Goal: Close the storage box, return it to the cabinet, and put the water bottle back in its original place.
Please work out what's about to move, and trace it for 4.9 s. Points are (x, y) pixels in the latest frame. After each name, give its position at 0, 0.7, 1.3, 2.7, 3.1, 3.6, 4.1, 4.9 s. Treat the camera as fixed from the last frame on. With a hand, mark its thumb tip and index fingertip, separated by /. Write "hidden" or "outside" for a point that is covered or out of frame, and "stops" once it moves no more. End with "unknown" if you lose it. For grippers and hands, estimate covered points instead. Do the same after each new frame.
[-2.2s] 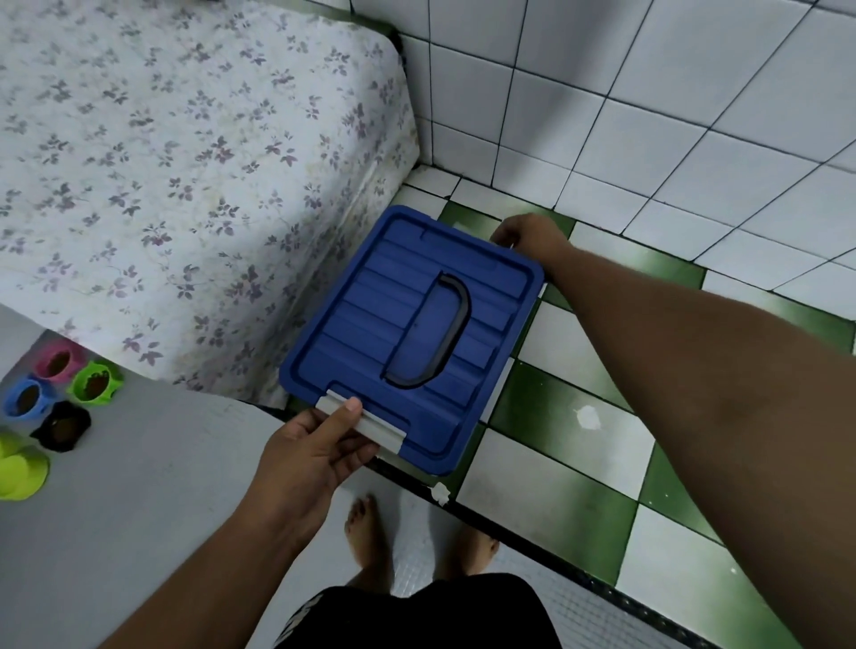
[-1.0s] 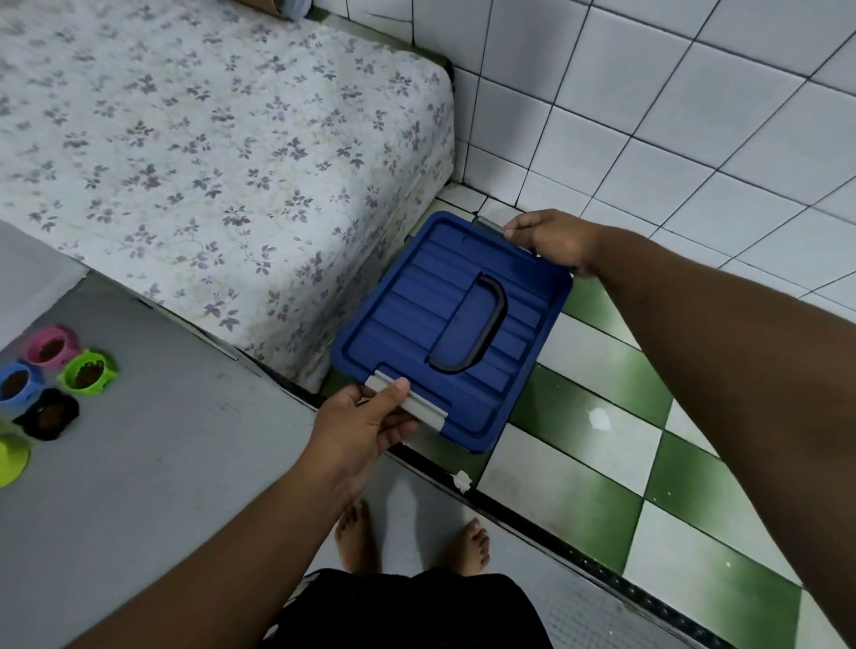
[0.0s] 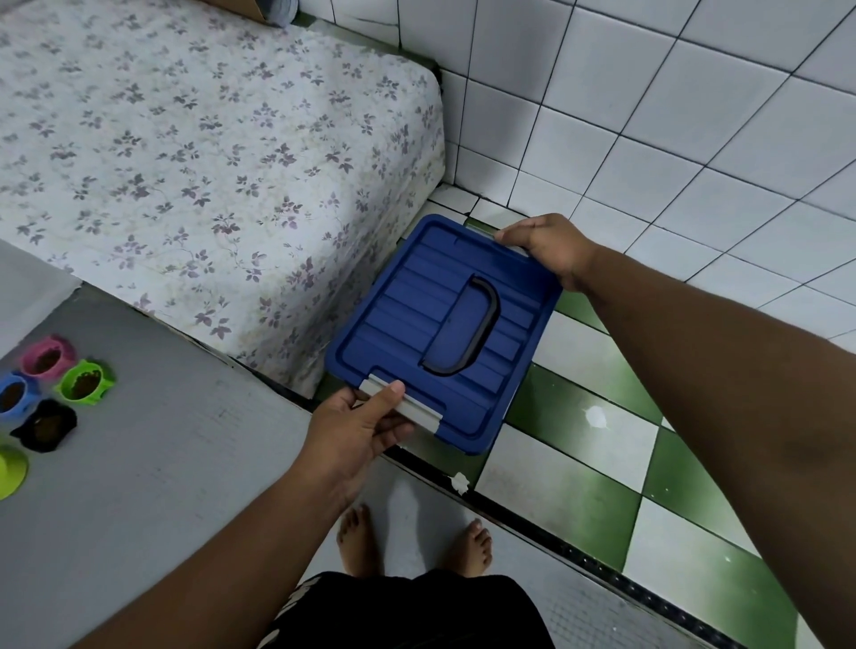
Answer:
blue storage box with black handle: (447, 332) (446, 332) (446, 326) (394, 588) (435, 500) (458, 419) (455, 419) (448, 442)
left hand: (401, 385)/(395, 388) (402, 385)/(396, 389) (403, 385)/(395, 388) (289, 578)/(301, 552) (385, 510)/(384, 481) (418, 447)/(418, 420) (423, 449)/(416, 421) (422, 588)/(435, 535)
right hand: (491, 240)/(493, 244) (491, 254)/(496, 249) (493, 244)/(496, 244) outside (458, 566)/(460, 552) (465, 476)/(468, 466) (458, 477)/(477, 464) (498, 640)/(530, 615)

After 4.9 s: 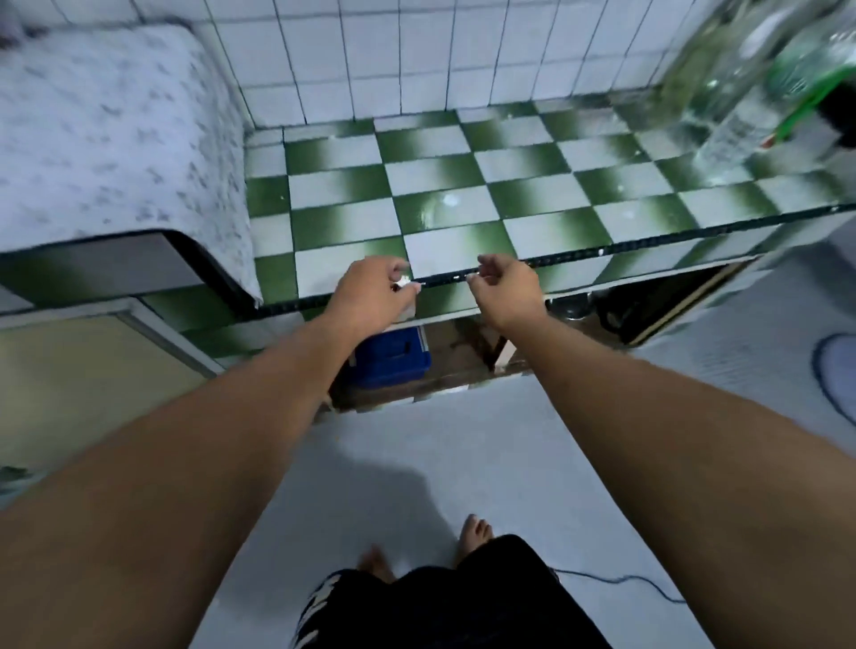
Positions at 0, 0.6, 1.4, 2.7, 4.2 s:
clear water bottle with green label: (762, 107) (762, 107) (778, 96) (776, 115) (559, 290)
left hand: (416, 285)/(405, 268) (659, 162)/(645, 142) (807, 90)/(787, 74) (810, 112)/(801, 92) (600, 311)/(589, 281)
right hand: (471, 273)/(480, 261) (720, 146)/(725, 140) outside outside (619, 218)/(607, 220)

